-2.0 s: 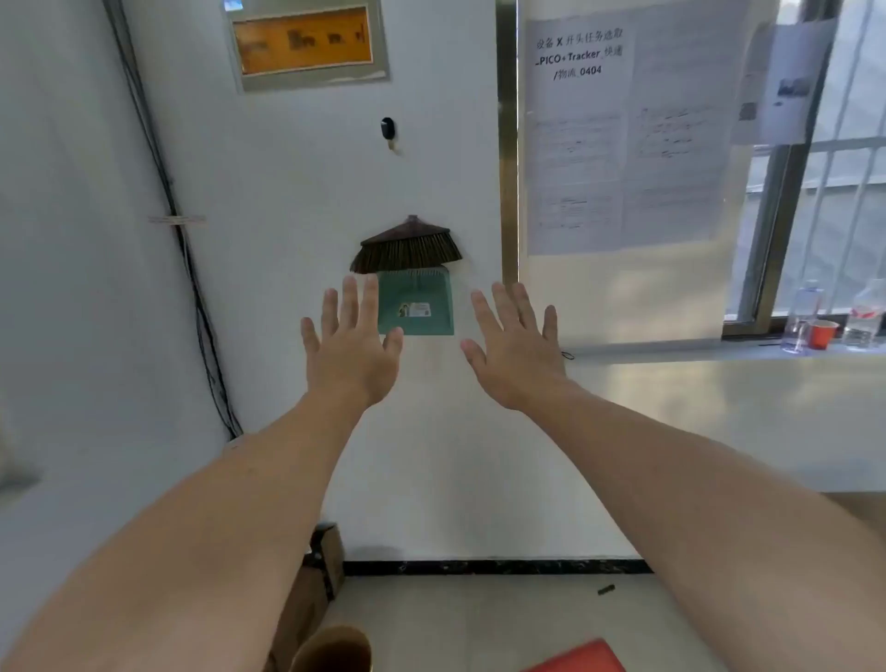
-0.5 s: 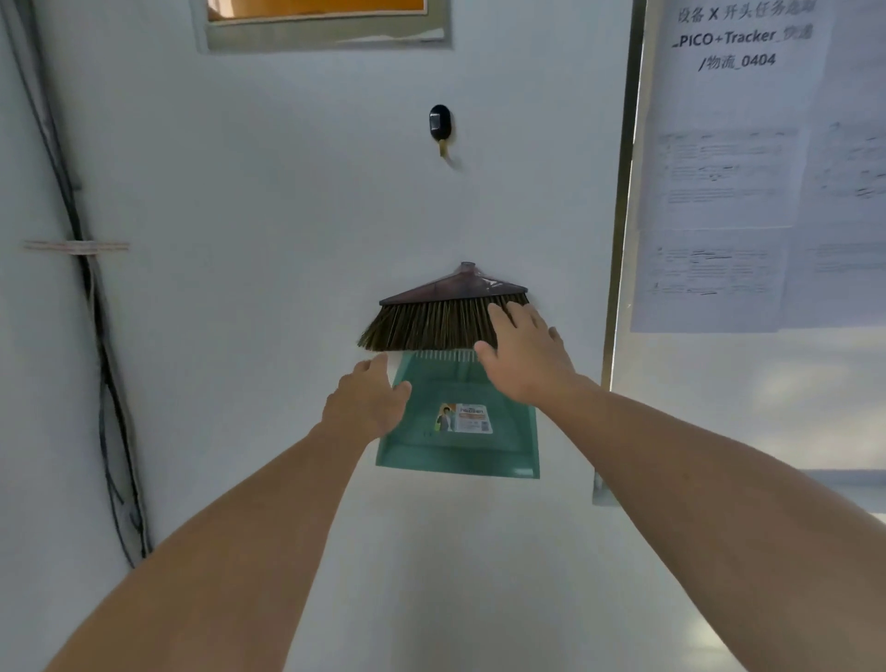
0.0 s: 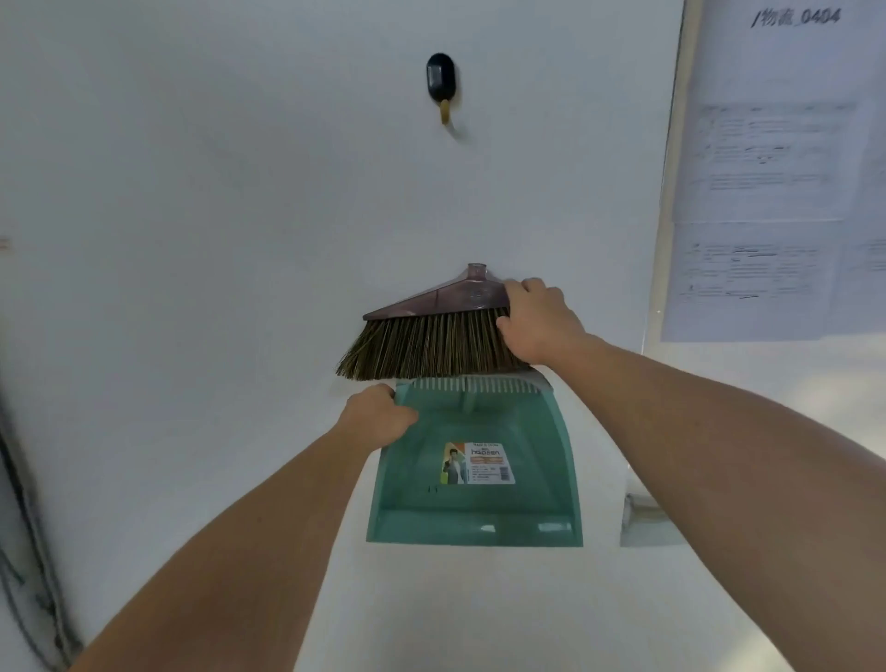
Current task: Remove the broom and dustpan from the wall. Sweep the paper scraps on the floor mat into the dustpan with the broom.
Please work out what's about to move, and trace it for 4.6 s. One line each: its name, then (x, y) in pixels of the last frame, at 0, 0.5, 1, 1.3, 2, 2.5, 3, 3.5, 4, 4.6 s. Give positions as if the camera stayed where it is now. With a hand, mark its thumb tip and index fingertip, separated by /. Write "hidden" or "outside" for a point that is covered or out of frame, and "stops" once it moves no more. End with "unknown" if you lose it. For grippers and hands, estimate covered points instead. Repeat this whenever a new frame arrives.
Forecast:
brown bristle broom head: (446, 319) (441, 321) (453, 275) (522, 314) outside outside hidden outside outside outside
green plastic dustpan: (475, 460) (472, 458) (476, 442) (496, 503) outside hidden hidden hidden outside outside
left hand: (414, 414)/(402, 408) (408, 403)/(401, 397) (395, 383)/(394, 343) (428, 396)/(434, 346) outside unknown
right hand: (502, 315)/(509, 286) (489, 309)/(500, 284) (508, 273)/(525, 236) (556, 312)/(573, 271) outside unknown

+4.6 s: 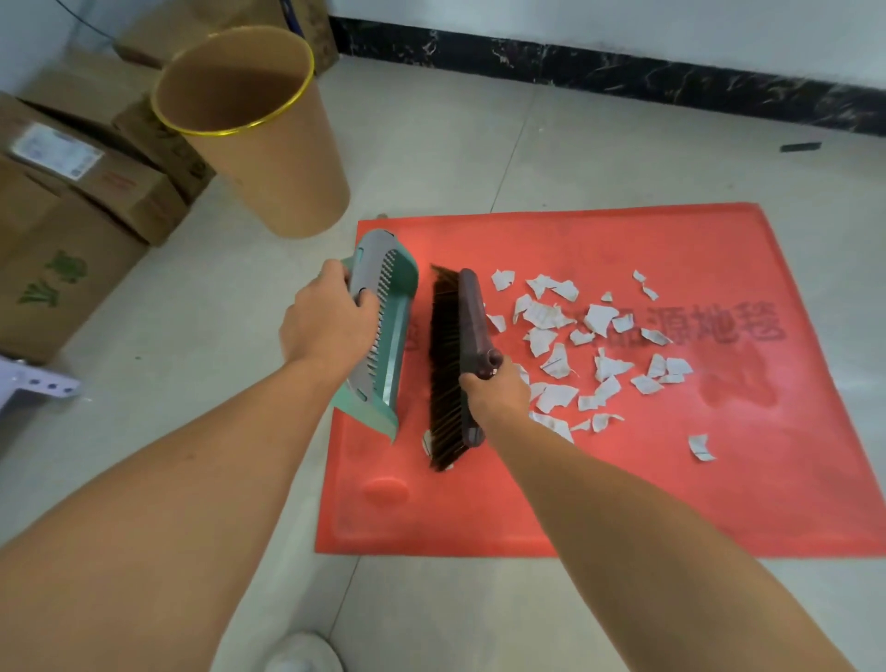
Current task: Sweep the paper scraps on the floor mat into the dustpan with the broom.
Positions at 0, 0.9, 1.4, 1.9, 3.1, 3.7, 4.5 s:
brown bristle broom head: (458, 363) (472, 378) (463, 368) (545, 368) (550, 345) (697, 294) (623, 316)
green plastic dustpan: (378, 333) (376, 334) (382, 338) (391, 338) (404, 339) (468, 316) (448, 305)
white paper scraps: (570, 353) (570, 353) (570, 353) (570, 353) (570, 353) (570, 353) (586, 373)
left hand: (364, 286)/(351, 283) (360, 287)/(348, 282) (370, 288)/(359, 283) (397, 291)/(382, 280) (416, 290)/(401, 282) (447, 270)/(439, 270) (440, 256)/(428, 252)
right hand: (471, 372)/(489, 358) (481, 393)/(498, 376) (475, 381)/(491, 363) (557, 379)/(570, 364) (565, 347)/(577, 338) (716, 290)/(728, 272) (643, 328)/(650, 319)

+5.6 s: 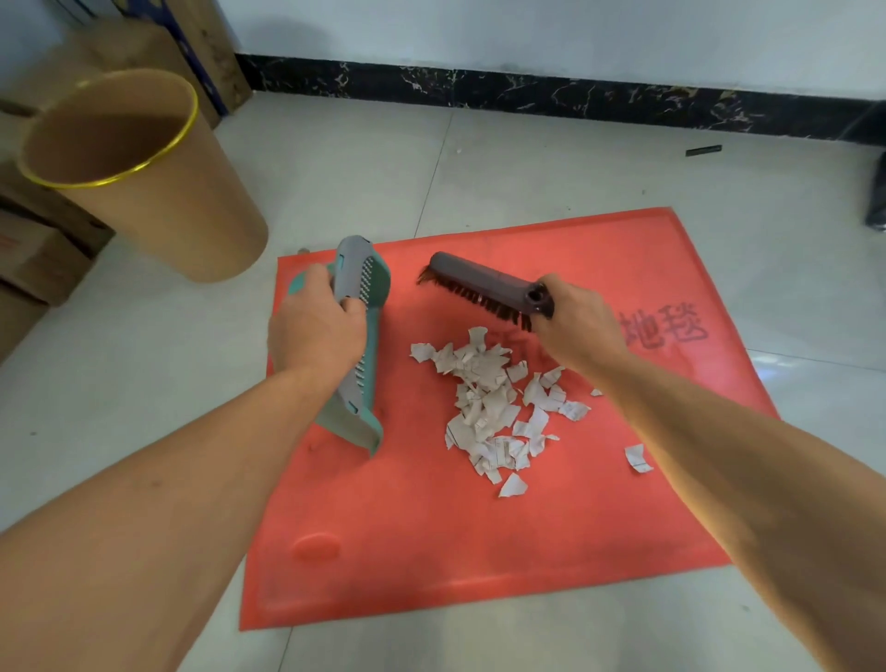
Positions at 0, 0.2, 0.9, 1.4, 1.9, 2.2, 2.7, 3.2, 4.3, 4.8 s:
brown bristle broom head: (512, 298) (525, 295) (513, 333) (544, 329) (485, 367) (572, 332) (634, 386) (601, 365) (531, 405) (502, 399)
green plastic dustpan: (353, 344) (348, 343) (345, 343) (328, 374) (322, 382) (324, 382) (324, 382) (324, 382) (329, 392) (328, 394)
white paper scraps: (494, 405) (494, 405) (488, 414) (482, 420) (453, 426) (458, 429) (458, 429) (458, 429) (458, 429) (438, 428)
left hand: (340, 293)/(330, 288) (333, 296)/(322, 293) (323, 296)/(315, 292) (262, 335)/(260, 339) (272, 351)/(240, 356) (275, 358)/(234, 358) (280, 363)/(240, 358) (283, 358)/(245, 356) (291, 375)/(253, 356) (287, 377)/(251, 359)
right hand: (539, 307)/(537, 295) (543, 306)/(544, 293) (529, 342)/(534, 328) (558, 339)/(562, 323) (503, 372)/(506, 354) (586, 342)/(595, 324) (626, 396)/(643, 388) (615, 370)/(624, 358) (540, 412)/(555, 401) (516, 405)/(526, 395)

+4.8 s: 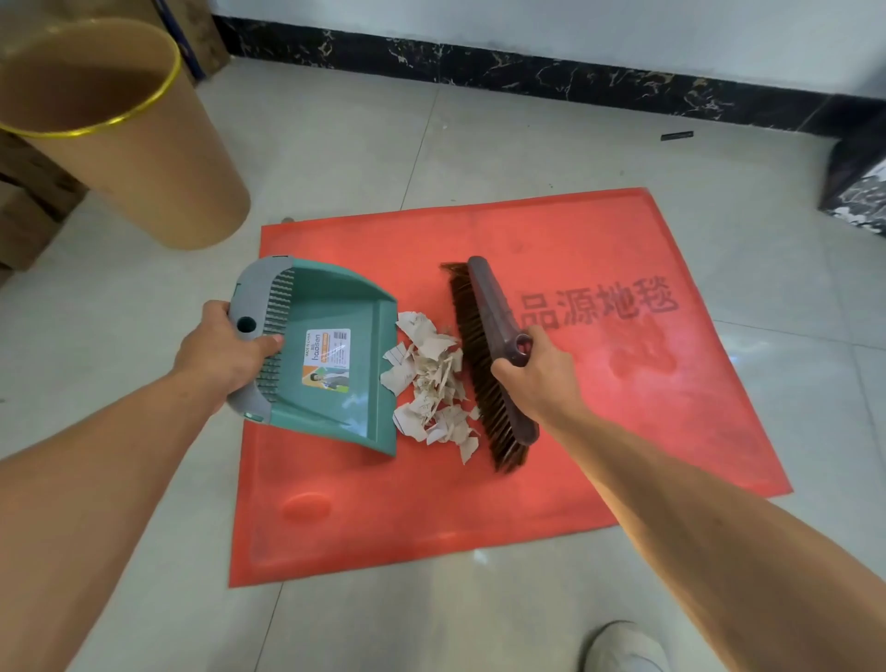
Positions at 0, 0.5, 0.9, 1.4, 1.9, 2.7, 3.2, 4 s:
brown bristle broom head: (490, 358) (460, 360) (410, 357) (466, 333) (393, 342) (414, 355) (452, 330) (442, 339)
green plastic dustpan: (320, 353) (323, 361) (319, 361) (319, 372) (319, 375) (320, 382) (314, 384) (316, 388)
white paper scraps: (429, 385) (415, 379) (368, 379) (387, 381) (348, 380) (346, 388) stops
left hand: (280, 334)/(241, 317) (279, 349)/(241, 334) (278, 349)/(244, 336) (272, 368)/(237, 357) (278, 373)/(245, 364) (268, 379)/(234, 370) stops
right hand: (503, 362)/(513, 353) (467, 366)/(479, 357) (421, 359)/(431, 350) (467, 336)/(480, 323) (411, 343)/(421, 336) (428, 351)/(436, 342) (467, 330)/(472, 317) (456, 334)/(463, 327)

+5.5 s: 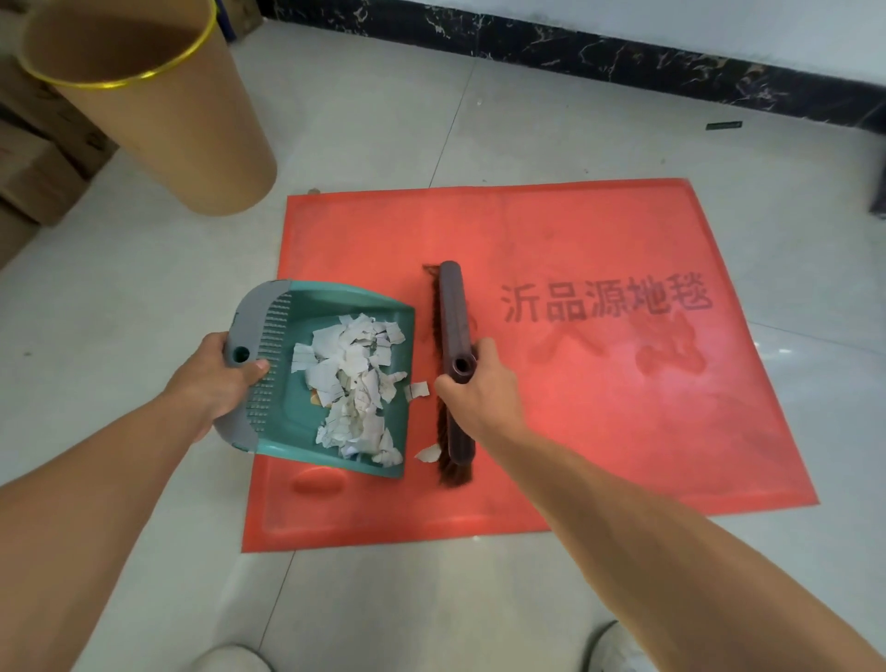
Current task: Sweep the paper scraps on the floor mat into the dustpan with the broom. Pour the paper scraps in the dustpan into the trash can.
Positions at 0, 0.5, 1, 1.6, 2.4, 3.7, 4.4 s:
brown bristle broom head: (453, 367) (434, 336) (467, 352) (482, 338) (480, 325) hidden outside
green plastic dustpan: (321, 377) (334, 389) (341, 389) (354, 388) (333, 323) hidden outside
white paper scraps: (353, 385) (367, 398) (374, 397) (385, 398) (364, 323) hidden hidden
left hand: (268, 360)/(247, 345) (283, 374)/(261, 359) (285, 373)/(263, 357) (297, 376)/(278, 365) (258, 330)/(242, 330) unknown
right hand: (446, 379)/(464, 366) (444, 341)/(457, 332) (463, 357)/(478, 348) (489, 339)/(502, 331) (485, 319)/(492, 304) unknown

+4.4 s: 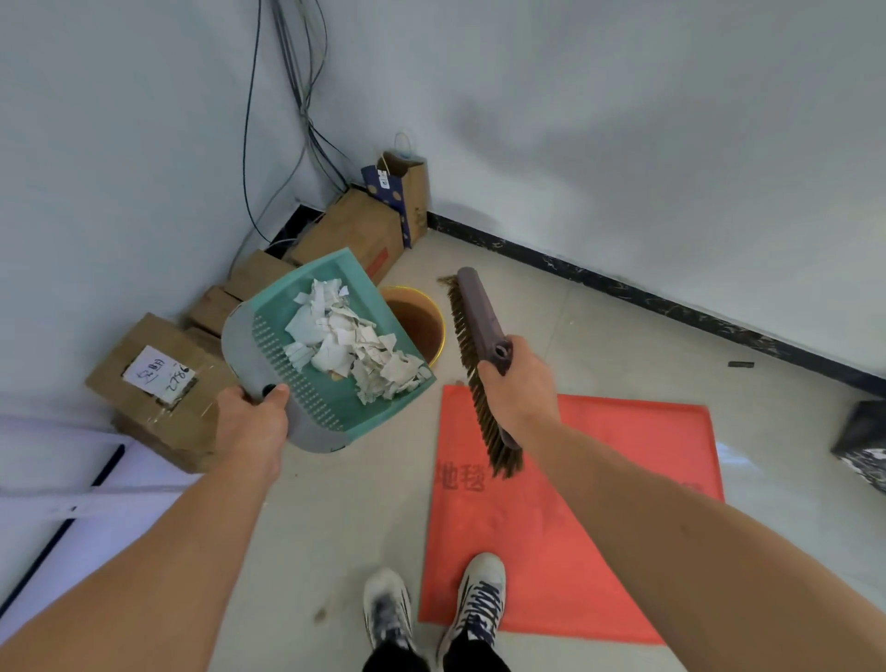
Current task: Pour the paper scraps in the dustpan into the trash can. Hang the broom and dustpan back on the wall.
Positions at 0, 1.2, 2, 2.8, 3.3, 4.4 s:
brown bristle broom head: (483, 364) (433, 338) (434, 334) (549, 214) (792, 41) hidden
green plastic dustpan: (327, 352) (351, 322) (348, 313) (392, 211) (438, 159) hidden
white paper scraps: (349, 344) (402, 320) (402, 320) hidden hidden hidden
left hand: (284, 383)/(261, 381) (339, 330)/(324, 335) (318, 320)/(306, 318) (283, 186)/(286, 161) outside unknown
right hand: (487, 359)/(497, 343) (434, 331)/(443, 327) (436, 325)/(446, 320) (563, 196)/(586, 184) outside unknown

